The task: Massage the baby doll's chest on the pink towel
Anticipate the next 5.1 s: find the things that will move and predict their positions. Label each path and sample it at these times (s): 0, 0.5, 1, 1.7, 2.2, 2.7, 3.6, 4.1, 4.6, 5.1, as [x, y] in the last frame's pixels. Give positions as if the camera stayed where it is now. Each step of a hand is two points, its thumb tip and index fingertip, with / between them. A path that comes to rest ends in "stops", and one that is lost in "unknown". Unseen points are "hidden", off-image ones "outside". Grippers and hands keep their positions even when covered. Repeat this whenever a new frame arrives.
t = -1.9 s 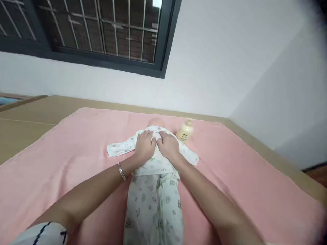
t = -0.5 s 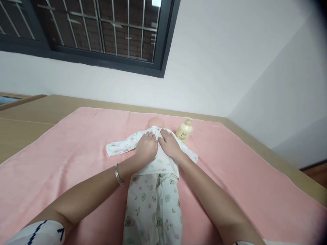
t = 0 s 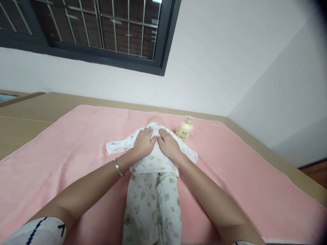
left hand: [154, 136]/[153, 129] [155, 139]/[154, 131] [153, 137]/[154, 131] [155, 142]/[158, 135] [153, 138]/[155, 131] [151, 136]/[151, 127] [168, 157]/[172, 153] [171, 108]/[180, 115] [171, 110]/[180, 116] [155, 117]/[172, 123]
right hand: [158, 136]/[157, 130] [158, 136]/[157, 127] [157, 140]/[155, 133] [160, 134]/[158, 131] [158, 138]/[157, 133] [156, 136]/[155, 129] [174, 128]/[172, 119] [188, 126]/[186, 115] [189, 125]/[183, 119] [192, 124]/[186, 116]

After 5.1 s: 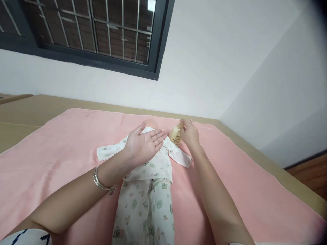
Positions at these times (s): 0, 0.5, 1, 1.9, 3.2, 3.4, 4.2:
left hand: [146, 122]/[164, 127] [130, 109]/[156, 113] [132, 112]/[155, 114] [135, 116]/[153, 117] [135, 119]/[156, 123] [135, 123]/[157, 126] unknown
right hand: [185, 127]/[179, 120] [185, 126]/[185, 117] [182, 128]/[185, 118] [185, 123]/[187, 125] [130, 174]/[135, 135] [107, 238]/[118, 164] [131, 179]/[139, 140]

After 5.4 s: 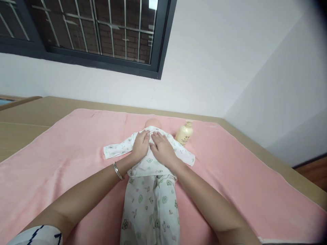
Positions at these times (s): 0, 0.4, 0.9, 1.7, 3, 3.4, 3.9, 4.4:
left hand: [148, 133]/[152, 132] [149, 136]/[149, 130] [150, 138]/[152, 133] [148, 136]/[149, 133] [155, 142]/[155, 134] [150, 137]/[151, 132] stops
right hand: [151, 143]/[151, 135] [154, 142]/[153, 136] [156, 139]/[157, 133] [153, 145]/[151, 136] [157, 137]/[158, 130] [156, 139]/[153, 138] stops

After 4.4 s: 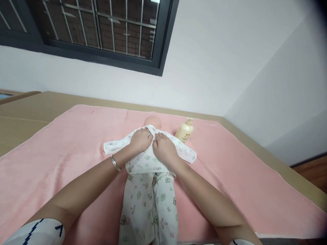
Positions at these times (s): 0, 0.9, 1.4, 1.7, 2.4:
left hand: [150, 133]/[150, 134] [152, 135]/[153, 135] [153, 139]/[153, 134] [151, 135]/[150, 134] [147, 132]/[150, 129]
right hand: [156, 139]/[154, 136] [157, 137]/[155, 133] [159, 134]/[157, 133] [155, 139]/[152, 135] [155, 136]/[154, 127]

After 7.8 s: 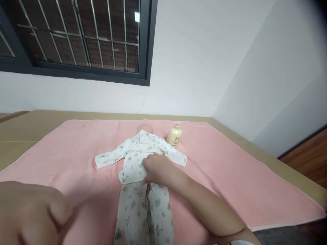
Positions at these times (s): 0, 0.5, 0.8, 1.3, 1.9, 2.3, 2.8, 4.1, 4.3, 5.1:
right hand: [142, 178]/[147, 166] [145, 192]/[151, 186] [135, 178]/[142, 174] [153, 142]/[148, 136] [185, 123]/[182, 119] [179, 129]/[175, 120] [171, 135]/[172, 122] unknown

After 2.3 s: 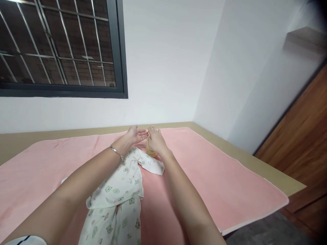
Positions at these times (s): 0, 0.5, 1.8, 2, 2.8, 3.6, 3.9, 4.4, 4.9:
pale yellow lotion pump bottle: [151, 146] hidden [144, 143] stops
left hand: [138, 125]/[146, 130] [124, 135]/[133, 138] [60, 173]/[102, 149] unknown
right hand: [151, 136]/[148, 128] [144, 143]/[145, 130] unknown

